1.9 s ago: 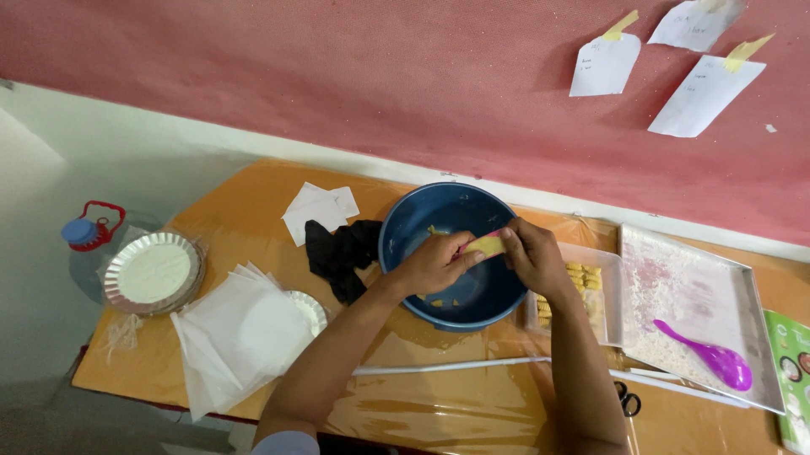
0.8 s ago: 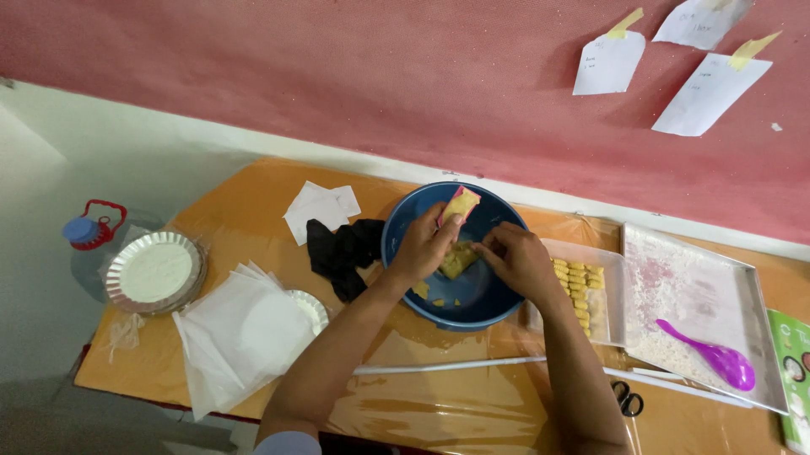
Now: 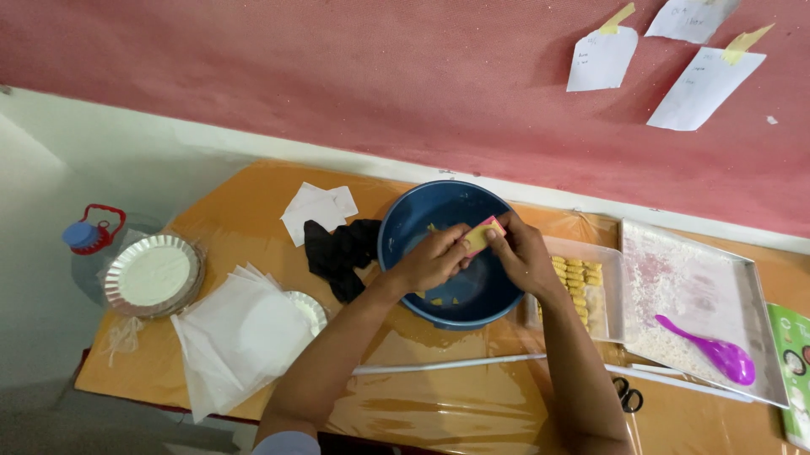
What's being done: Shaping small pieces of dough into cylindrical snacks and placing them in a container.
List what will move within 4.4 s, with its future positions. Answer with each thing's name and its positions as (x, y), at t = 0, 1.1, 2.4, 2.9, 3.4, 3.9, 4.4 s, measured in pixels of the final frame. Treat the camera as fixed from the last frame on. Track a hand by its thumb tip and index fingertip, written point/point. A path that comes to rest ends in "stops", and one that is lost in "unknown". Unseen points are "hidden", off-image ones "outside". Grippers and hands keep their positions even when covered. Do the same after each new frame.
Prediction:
pink ridged plastic paddle: (482, 236) (483, 242) (487, 240) (498, 236) stops
small yellow dough piece: (482, 236) (483, 243) (487, 243) (499, 237) (499, 234) (502, 235) (507, 235)
left hand: (465, 242)/(474, 250) (469, 243)/(477, 254) (467, 259)/(486, 247) (477, 256)/(482, 247) (475, 246)/(479, 253) stops
right hand: (491, 232)/(490, 238) (493, 230)/(495, 248) (490, 225)/(489, 252) (500, 224)/(501, 253) (528, 221)/(495, 242) (501, 226)/(499, 249) (493, 234)/(496, 253)

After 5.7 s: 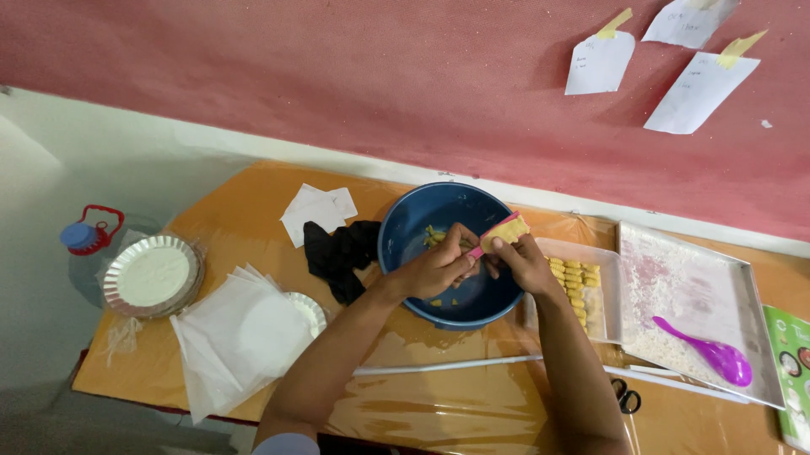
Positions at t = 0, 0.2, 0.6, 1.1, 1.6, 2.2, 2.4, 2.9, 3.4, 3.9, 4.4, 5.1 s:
pink ridged plastic paddle: (500, 235) (500, 235) (493, 216) (499, 221) (500, 217) (499, 221) (503, 222) (502, 221) (501, 223) (500, 227) stops
small yellow dough piece: (506, 233) (507, 235) (497, 216) (503, 222) (504, 217) (508, 219) (509, 222) (512, 219) (514, 221) (518, 220) (521, 222) (528, 222)
left hand: (470, 255)/(478, 247) (472, 255)/(478, 248) (465, 239)/(468, 232) (457, 242)/(473, 232) (454, 239)/(470, 229) (460, 241)/(477, 230) (458, 242)/(474, 232) (465, 239)/(483, 230) (457, 241)/(475, 231) (463, 243)/(482, 232) stops
right hand: (491, 240)/(491, 255) (481, 249)/(486, 261) (474, 239)/(541, 188) (471, 234)/(531, 185) (478, 230)/(542, 184) (489, 225)/(542, 187) (475, 234)/(539, 183) (494, 227)/(556, 184) (490, 233)/(550, 184) (510, 225)/(561, 184) (523, 218)/(563, 183) (527, 220)/(550, 204)

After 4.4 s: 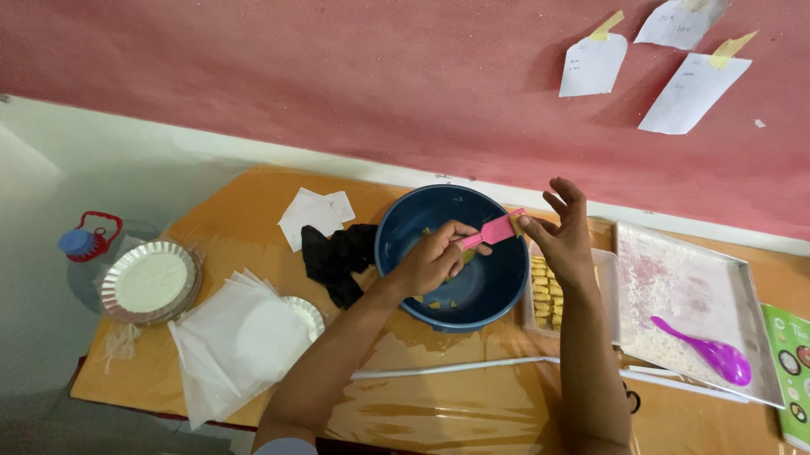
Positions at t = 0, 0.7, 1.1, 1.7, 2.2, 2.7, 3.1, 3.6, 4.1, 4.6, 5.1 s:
pink ridged plastic paddle: (499, 229) (501, 230) (502, 228) (501, 228) (496, 217) (498, 219) (498, 219) (499, 221) (499, 220) (475, 185) (441, 180)
small yellow dough piece: (518, 222) (524, 223) (528, 221) (531, 214) (668, 215) (599, 288) (592, 287) (596, 291) (593, 289) (590, 289) hidden
left hand: (459, 246)/(477, 235) (459, 246)/(479, 237) (459, 246)/(477, 236) (459, 244)/(477, 235) (461, 234)/(472, 232) (459, 238)/(475, 227) (457, 238)/(474, 227) (458, 241)/(476, 228) (457, 240)/(475, 228) (444, 220)/(459, 200) (446, 218)/(446, 201)
right hand: (520, 219)/(559, 183) (524, 221)/(546, 204) (527, 215)/(535, 217) (521, 218)/(535, 213) (676, 216)/(675, 193) (594, 294)/(596, 283) (591, 295)/(592, 284) (596, 298)/(595, 291) (594, 296)/(591, 286) (602, 278)/(601, 269) (473, 269)/(463, 248)

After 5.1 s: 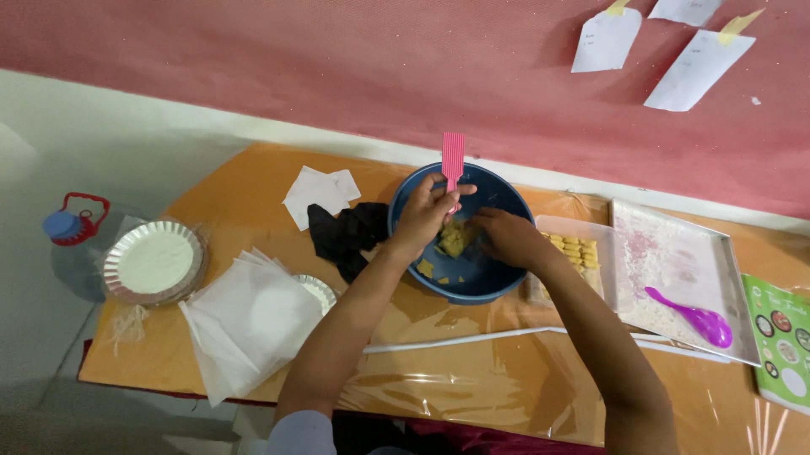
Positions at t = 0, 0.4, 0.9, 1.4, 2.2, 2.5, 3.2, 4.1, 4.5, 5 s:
pink ridged plastic paddle: (452, 157) (440, 149) (428, 146) (447, 159) (457, 186) (451, 180) (449, 183) (427, 166) stops
large lump of yellow dough: (454, 239) (454, 239) (454, 239) (454, 239) (454, 239) (454, 239) (454, 239) (454, 255) (453, 261) (474, 234)
left hand: (457, 194)/(455, 178) (449, 187)/(446, 172) (441, 183)/(436, 166) (443, 190)/(450, 184) (460, 224)/(441, 219) (464, 215)/(441, 218) (456, 210)/(450, 189) (452, 191)/(446, 179) (446, 190)/(432, 193) (450, 191)/(434, 194)
right hand: (479, 245)/(469, 225) (471, 229)/(464, 216) (444, 227)/(444, 217) (474, 226)/(462, 212) (480, 225)/(469, 209) (472, 230)/(470, 207) (477, 226)/(482, 202) (434, 257)/(426, 244) (446, 267)/(443, 253) (432, 264)/(437, 262)

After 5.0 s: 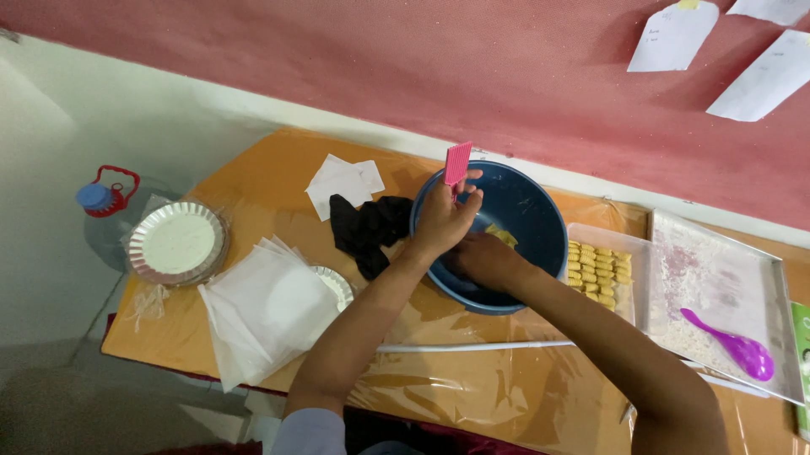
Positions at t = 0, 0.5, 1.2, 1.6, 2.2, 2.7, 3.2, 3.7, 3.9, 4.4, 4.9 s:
pink ridged plastic paddle: (457, 164) (455, 165) (452, 167) (487, 192) (471, 187) (466, 180) (455, 177) (452, 164) (458, 168) (484, 177) (502, 197)
small yellow dough piece: hidden hidden hidden (510, 202) (497, 207) (497, 211) (485, 210) (491, 205) (494, 213) (520, 202) (512, 206)
large lump of yellow dough: (499, 239) (492, 256) stops
left hand: (477, 193)/(460, 195) (477, 192)/(461, 194) (477, 194)/(460, 196) (515, 223)/(477, 219) (497, 214)/(477, 216) (500, 220)/(468, 220) (492, 216)/(460, 209) (493, 196)/(457, 206) (493, 204)/(459, 214) (476, 196)/(482, 196) (484, 212)/(493, 206)
right hand: (451, 266)/(457, 264) (478, 231)/(480, 224) (477, 219)/(477, 198) (513, 212)/(523, 196) (501, 220)/(508, 203) (501, 220)/(508, 212) (523, 202)/(528, 201) (505, 218)/(516, 206) (492, 227)/(498, 200) (510, 207)/(526, 183) (515, 207)/(511, 196)

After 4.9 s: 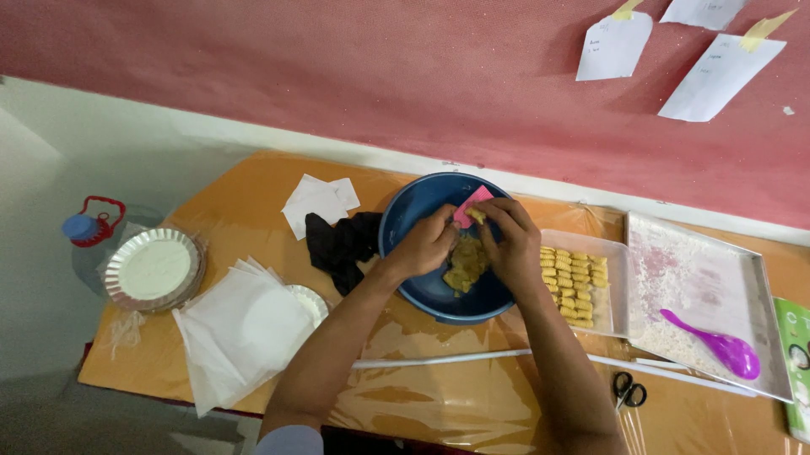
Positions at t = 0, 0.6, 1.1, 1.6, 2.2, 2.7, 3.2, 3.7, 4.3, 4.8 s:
pink ridged plastic paddle: (472, 207) (479, 214) (480, 213) (474, 211) (477, 210) (483, 216) (483, 221) (483, 227) (480, 226) (484, 215)
left hand: (455, 223)/(465, 217) (456, 229)/(469, 212) (461, 229)/(474, 226) (455, 225)/(468, 223) (465, 208)/(451, 240) (472, 226)/(455, 249) (477, 225)/(454, 250) (480, 235)/(455, 252) (476, 225)/(444, 253) (455, 226)/(476, 223)
right hand: (479, 216)/(474, 206) (472, 219)/(473, 214) (478, 216)/(480, 209) (474, 220)/(470, 210) (479, 219)/(503, 196) (478, 221)/(479, 221) (484, 221)/(488, 237) (497, 217)/(490, 241) (484, 218)/(483, 248) (513, 207)/(487, 233)

